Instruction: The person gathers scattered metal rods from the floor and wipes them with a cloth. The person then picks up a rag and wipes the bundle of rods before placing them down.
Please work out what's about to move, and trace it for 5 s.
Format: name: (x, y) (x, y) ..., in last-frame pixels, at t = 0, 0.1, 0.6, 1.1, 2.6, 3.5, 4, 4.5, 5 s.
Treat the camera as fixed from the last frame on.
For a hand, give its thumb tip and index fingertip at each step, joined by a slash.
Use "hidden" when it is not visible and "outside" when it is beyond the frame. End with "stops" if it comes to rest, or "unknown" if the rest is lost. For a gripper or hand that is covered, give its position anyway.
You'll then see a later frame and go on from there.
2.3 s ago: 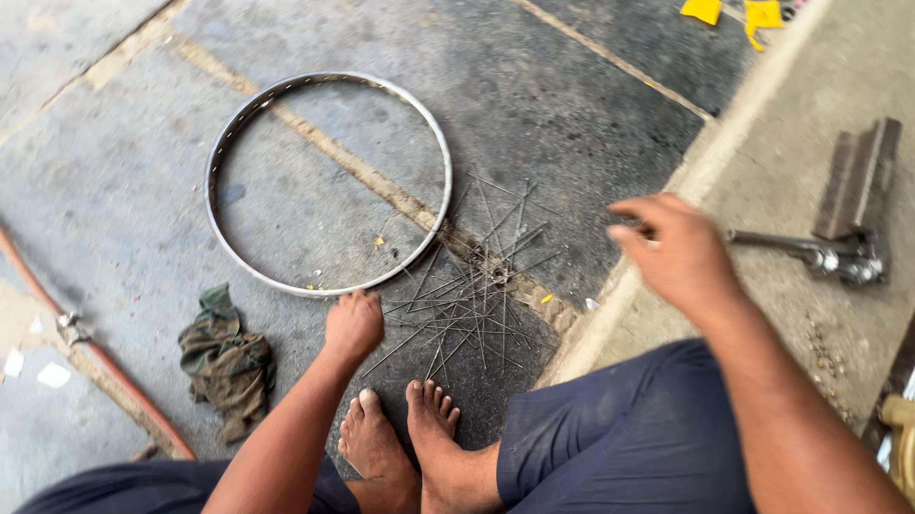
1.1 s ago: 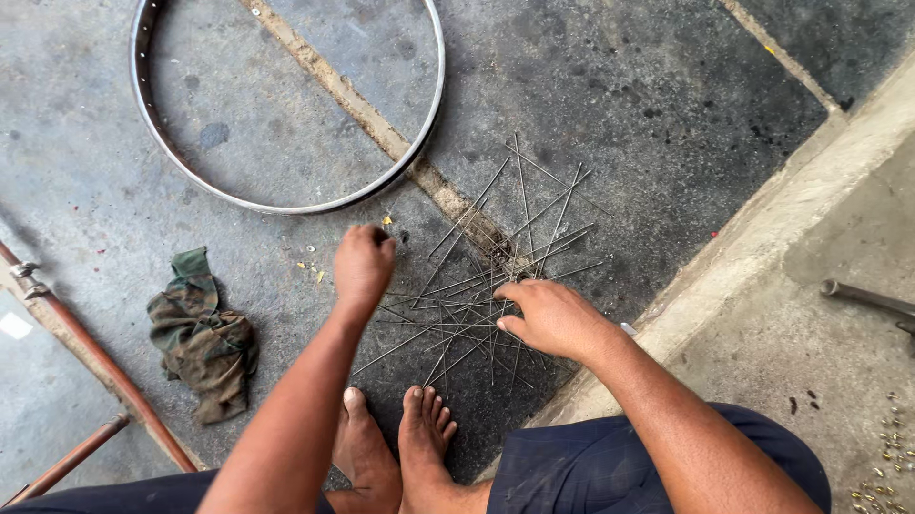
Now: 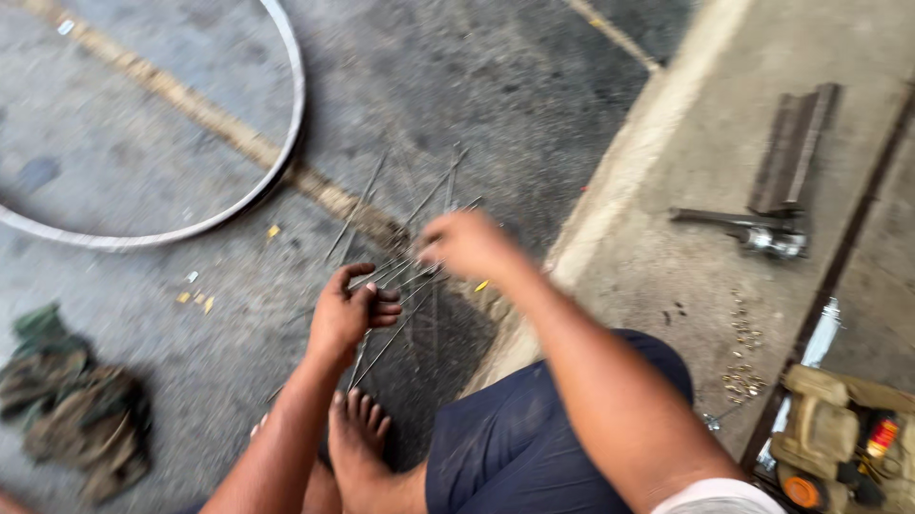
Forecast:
left hand: (365, 286)/(369, 271) (379, 273)/(384, 261) (397, 272)/(406, 268) (486, 301)/(490, 291) (510, 318)/(522, 289) (456, 322)/(452, 301) (461, 327)/(454, 303) (501, 329)/(491, 304) (383, 279)/(366, 266)
right hand: (422, 258)/(427, 238) (393, 290)/(389, 270) (545, 229)/(550, 220) (697, 321)/(706, 318) (691, 321)/(708, 303) (697, 382)/(710, 401) (723, 392)/(714, 399) (638, 393)/(645, 391) (758, 331)/(763, 326)

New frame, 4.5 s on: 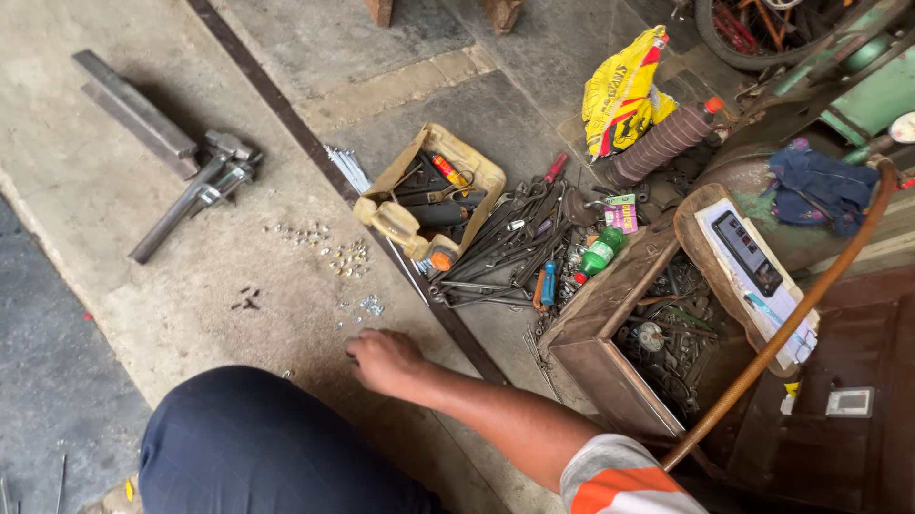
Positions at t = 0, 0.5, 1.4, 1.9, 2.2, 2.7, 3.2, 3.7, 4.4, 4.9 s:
left hand: (227, 486)/(206, 479) outside outside outside outside outside outside outside outside outside
right hand: (358, 363)/(360, 355) (264, 298)/(267, 287) (137, 476)/(64, 496) (96, 500)/(83, 501) (82, 502)/(70, 508) outside outside outside outside outside

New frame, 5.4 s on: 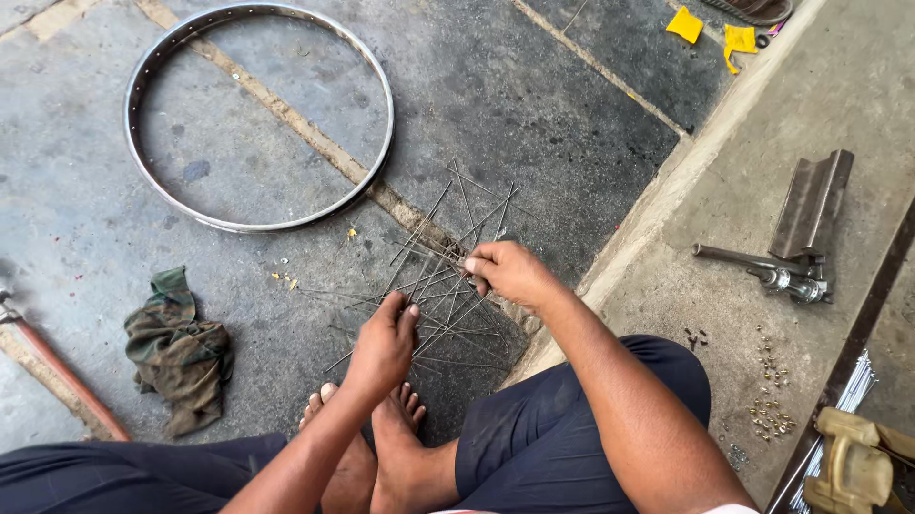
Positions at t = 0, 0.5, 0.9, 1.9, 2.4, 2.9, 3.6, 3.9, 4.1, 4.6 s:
bundle of thin metal spokes: (443, 300) (437, 305) (407, 324) (416, 328) (412, 323) (424, 317) (402, 284) (405, 294) (393, 285) (319, 284)
left hand: (418, 311)/(414, 317) (398, 300)/(411, 307) (409, 312)/(423, 324) (398, 293)/(408, 298) (409, 307)/(427, 298) (382, 293)/(392, 284) (399, 294)/(403, 277) (404, 292)/(411, 277) (401, 285)/(414, 279) (320, 273)/(323, 266)
right hand: (469, 264)/(467, 273) (493, 247)/(480, 253) (432, 310)/(415, 299) (425, 323)/(414, 311) (418, 326)/(411, 307) (431, 300)/(426, 287) (421, 308)/(417, 299) (412, 318)/(411, 312) (412, 315)/(418, 305) (478, 205)/(492, 195)

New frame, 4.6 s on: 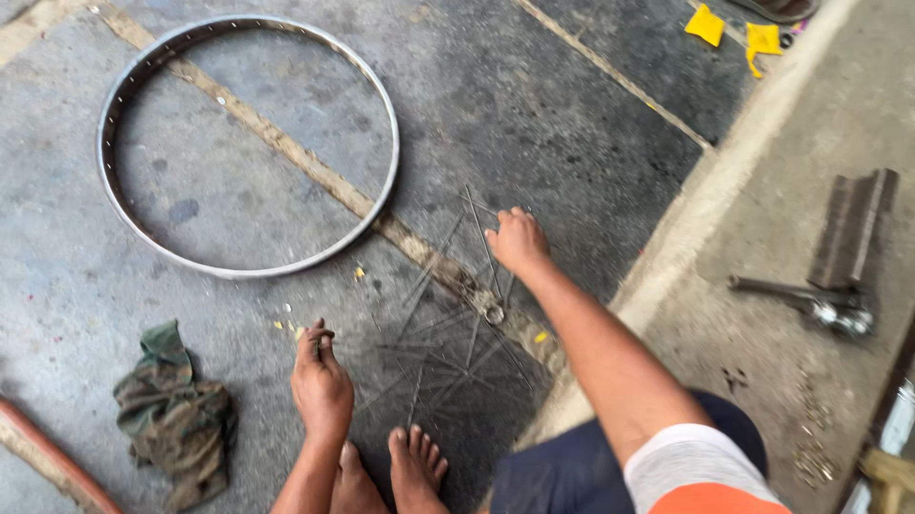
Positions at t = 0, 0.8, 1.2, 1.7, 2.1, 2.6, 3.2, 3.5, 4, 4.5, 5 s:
bundle of thin metal spokes: (320, 347) (357, 339) (371, 330) (348, 344) (391, 355) (380, 360) (382, 347) (365, 355) (371, 353) (372, 348) (364, 357)
left hand: (320, 337)/(323, 327) (367, 338)/(378, 334) (375, 334)/(392, 334) (359, 338)/(369, 334) (409, 356)/(403, 359) (394, 356)/(397, 358) (387, 347)/(391, 352) (376, 350)/(381, 355) (380, 352)/(384, 354) (379, 345)/(387, 346) (366, 346)/(375, 348)
right hand: (488, 234)/(502, 222) (498, 198)/(499, 200) (399, 311)/(402, 308) (505, 318)/(505, 312) (425, 335)/(426, 336) (483, 302)/(499, 304) (396, 337)/(403, 342) (467, 305)/(480, 282) (485, 285)/(491, 286) (472, 242)/(474, 244) (409, 300)/(414, 302)

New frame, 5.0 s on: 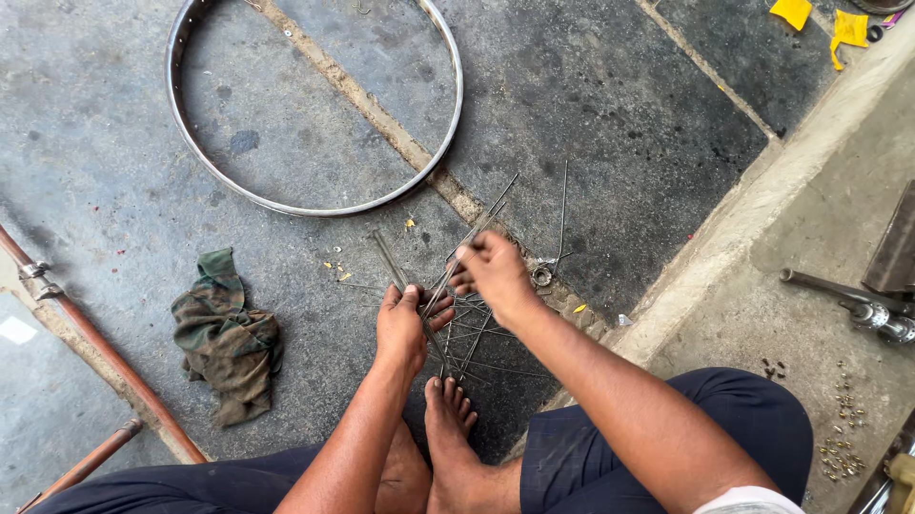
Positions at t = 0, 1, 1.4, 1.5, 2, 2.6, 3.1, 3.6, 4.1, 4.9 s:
bundle of thin metal spokes: (407, 297) (402, 300) (408, 300) (409, 300) (409, 305) (409, 300) (419, 309) (385, 302) stops
left hand: (410, 287)/(419, 290) (413, 298)/(418, 301) (417, 298)/(422, 302) (419, 299)/(425, 302) (419, 307)/(425, 310) (421, 301)/(426, 302) (424, 295)/(432, 297) (394, 293)/(397, 305) (398, 295)/(401, 304) (401, 295)/(405, 304)
right hand: (464, 245)/(468, 249) (485, 238)/(480, 231) (532, 202)/(522, 201) (566, 199)/(554, 196) (571, 239)/(558, 231) (582, 245)/(579, 245) (428, 330)/(434, 323) (502, 317)/(495, 312) (521, 302)/(514, 297) (498, 380)/(487, 372)

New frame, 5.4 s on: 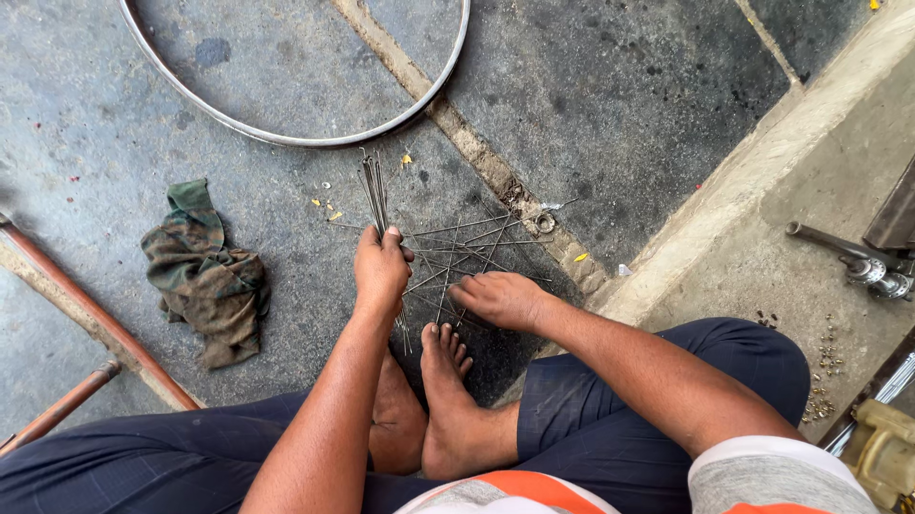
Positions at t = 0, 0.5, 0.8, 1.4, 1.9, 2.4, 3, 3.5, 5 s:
bundle of thin metal spokes: (383, 237) (377, 234) (377, 234) (377, 231) (362, 236) (367, 225) (305, 215) (368, 232) (361, 200)
left hand: (394, 229)/(398, 237) (389, 224)/(394, 234) (389, 224)/(394, 234) (387, 222)/(392, 233) (375, 218)/(381, 229) (372, 202)/(378, 212) (309, 194)/(312, 206) (377, 224)/(378, 231) (363, 205)/(360, 202)
right hand: (477, 306)/(455, 289) (483, 286)/(481, 274) (484, 287)/(479, 280) (498, 304)/(498, 295) (468, 285)/(451, 268) (408, 267)/(389, 257) (420, 275)/(431, 271) (435, 250)/(445, 245) (442, 262)/(448, 258)

